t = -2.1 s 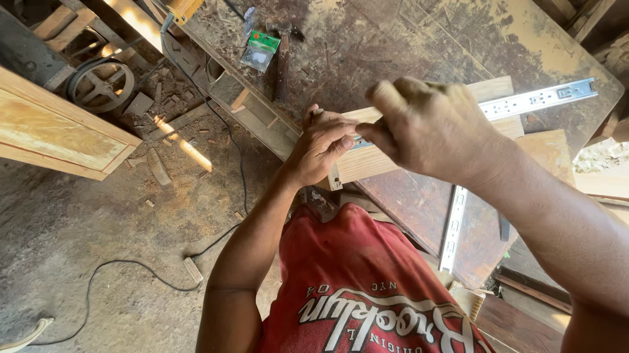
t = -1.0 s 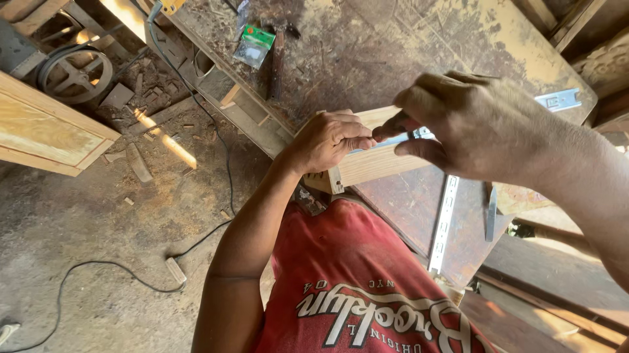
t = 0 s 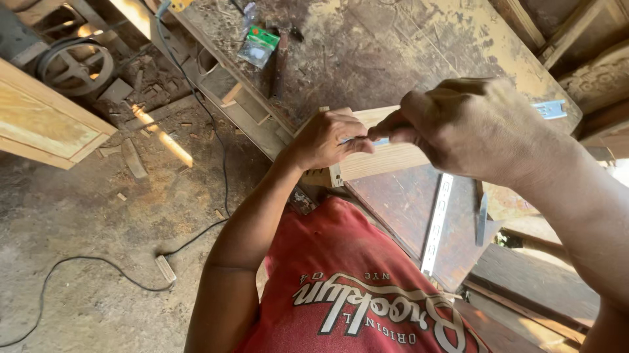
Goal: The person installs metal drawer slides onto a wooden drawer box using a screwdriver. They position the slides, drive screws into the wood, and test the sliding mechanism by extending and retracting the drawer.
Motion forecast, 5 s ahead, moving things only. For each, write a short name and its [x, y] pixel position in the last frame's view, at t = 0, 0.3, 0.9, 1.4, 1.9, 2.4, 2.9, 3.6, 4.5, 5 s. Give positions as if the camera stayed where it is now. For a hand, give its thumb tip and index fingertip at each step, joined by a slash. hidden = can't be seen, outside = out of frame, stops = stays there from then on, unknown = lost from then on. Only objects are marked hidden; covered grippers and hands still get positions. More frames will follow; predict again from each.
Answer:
red-handled screwdriver: [375, 134] [380, 135] [378, 136] [378, 142] [377, 144] [383, 149] [405, 151] [400, 152] [431, 154] [433, 154]
left hand: [373, 152]/[357, 140] [376, 147]/[361, 142] [342, 136]/[351, 121] [342, 152]/[357, 139] [345, 149]/[356, 145] [346, 154]/[354, 149] [355, 152]/[359, 148] [363, 158]/[364, 152] [359, 138]/[369, 131] [364, 142]/[374, 133]
right hand: [401, 135]/[419, 118] [375, 138]/[399, 120] [389, 138]/[409, 135] [399, 147]/[396, 125] [383, 145]/[383, 117] [405, 155]/[410, 136] [436, 151]/[453, 149] [418, 163]/[422, 149] [473, 173]/[465, 156] [462, 160]/[468, 164]

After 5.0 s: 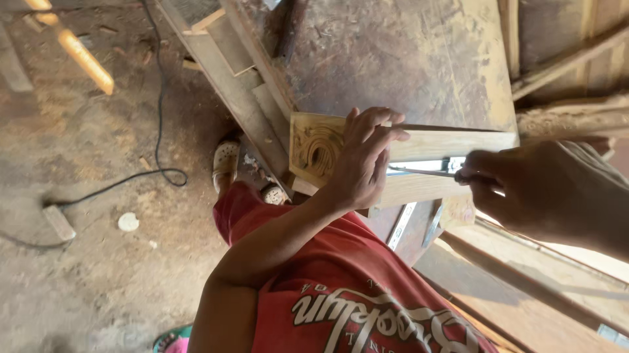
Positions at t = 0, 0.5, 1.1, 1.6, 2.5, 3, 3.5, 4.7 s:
wooden drawer box: [418, 165] [418, 165] [441, 192] [438, 170] [444, 148] [452, 154] [433, 144] [430, 151]
red-handled screwdriver: [454, 176] [442, 175] [505, 166] [508, 168] [495, 183] [501, 216] [478, 131] [466, 207]
telescopic metal drawer slide: [457, 165] [457, 165] [489, 173] [500, 167] [479, 191] [493, 210] [477, 140] [481, 162]
left hand: [383, 144]/[400, 138] [381, 141]/[395, 137] [380, 239]/[349, 166] [363, 208]/[354, 140] [401, 94]/[441, 20] [423, 83]/[459, 14] [418, 78]/[439, 24] [465, 195]/[493, 176]
right hand: [488, 192]/[487, 195] [481, 198]/[488, 189] [492, 185]/[510, 194] [504, 183]/[513, 171] [485, 210]/[497, 184] [498, 227]/[500, 218] [479, 133]/[472, 143] [448, 218]/[452, 208]

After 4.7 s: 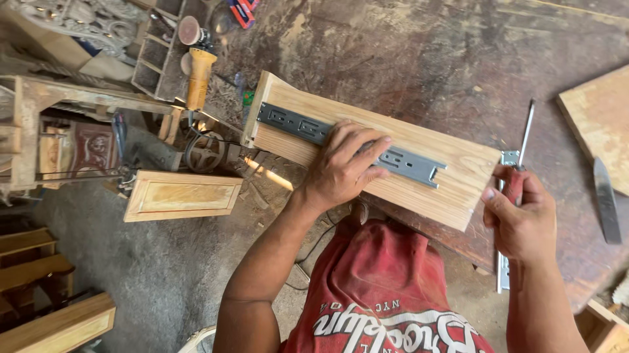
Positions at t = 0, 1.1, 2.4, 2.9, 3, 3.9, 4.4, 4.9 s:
red-handled screwdriver: [520, 162] [572, 220] hidden [478, 208] [472, 198] [541, 163] [570, 162] [569, 167]
telescopic metal drawer slide: [349, 144] [407, 181] [496, 172] [496, 172] [496, 172] [532, 173] [552, 169] [557, 176]
left hand: [384, 176]/[388, 141] [472, 244]/[494, 220] [222, 83]/[223, 80] [290, 50]/[292, 48] [284, 48]/[287, 45] [254, 147]/[260, 141] [389, 119]/[392, 116] [392, 125]/[395, 116]
right hand: [486, 192]/[496, 174] [594, 216]/[587, 224] [517, 183]/[527, 189] [454, 214]/[481, 206] [449, 205]/[475, 197] [534, 196]/[549, 171] [568, 195]/[595, 176] [570, 203]/[592, 174]

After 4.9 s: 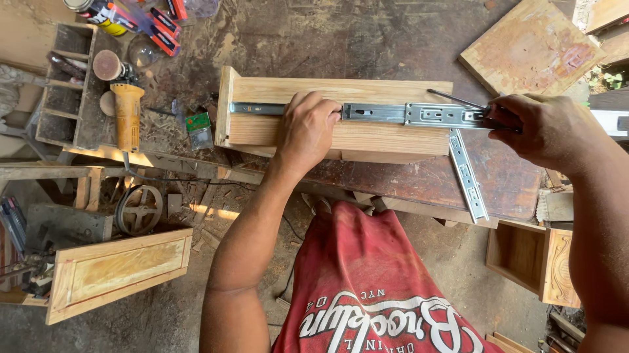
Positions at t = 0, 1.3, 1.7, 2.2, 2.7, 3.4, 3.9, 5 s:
red-handled screwdriver: [482, 109] [573, 120] [517, 179] [535, 177] [430, 204] [441, 125] [408, 104] [402, 103]
telescopic metal drawer slide: [477, 118] [555, 127] [510, 179] [503, 178] stops
left hand: [337, 117]/[337, 108] [335, 113]/[336, 115] [340, 119]/[330, 112] [380, 154]/[383, 149] [371, 173]/[375, 168] [386, 119]/[383, 115] [388, 116]/[389, 117] [389, 113]/[387, 115]
right hand: [492, 136]/[499, 109] [573, 139]/[586, 131] [513, 195]/[527, 189] [539, 191]/[537, 187] [450, 222]/[446, 202] [462, 137]/[461, 123] [423, 97]/[420, 88] [425, 100]/[418, 90]

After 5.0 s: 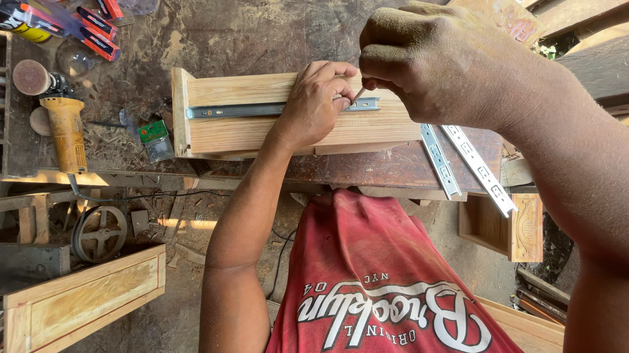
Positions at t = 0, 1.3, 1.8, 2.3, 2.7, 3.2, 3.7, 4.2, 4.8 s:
red-handled screwdriver: [364, 89] [353, 93] [343, 97] [347, 90] [337, 100] [343, 83] [349, 85] [339, 86] [349, 81]
left hand: [351, 102]/[350, 104] [343, 89]/[352, 91] [333, 87]/[350, 72] [330, 88]/[345, 73] [325, 86]/[348, 77] [324, 89]/[343, 89] stops
right hand: [387, 83]/[379, 73] [347, 84]/[341, 48] [327, 91]/[336, 41] [345, 83]/[357, 42] [313, 90]/[316, 48] [335, 68]/[342, 45] [359, 78]/[375, 55] [334, 73]/[349, 42] [349, 75]/[365, 63]

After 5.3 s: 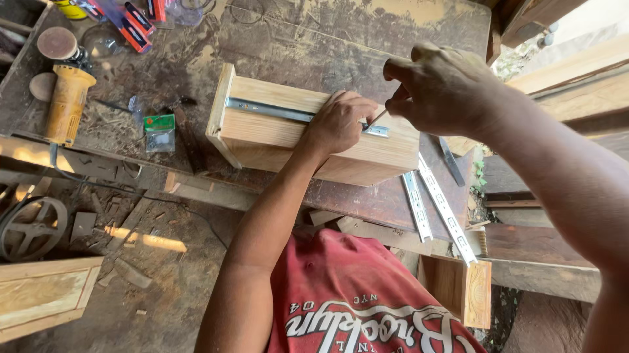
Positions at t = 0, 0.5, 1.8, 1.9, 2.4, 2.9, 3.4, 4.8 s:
red-handled screwdriver: [388, 108] [375, 111] [406, 108] [417, 111] [429, 119] [432, 120] [416, 114] [416, 192]
left hand: [348, 118]/[366, 124] [354, 112]/[367, 123] [354, 115]/[358, 100] [353, 119]/[360, 101] [357, 125]/[357, 118] [360, 130]/[357, 116] [360, 127]/[359, 118] [333, 143]/[330, 130]
right hand: [380, 91]/[394, 88] [371, 109]/[375, 93] [416, 101]/[414, 100] [429, 103]/[442, 109] [445, 117]/[456, 114] [450, 117]/[456, 121] [422, 100]/[432, 108] [439, 220]/[448, 203]

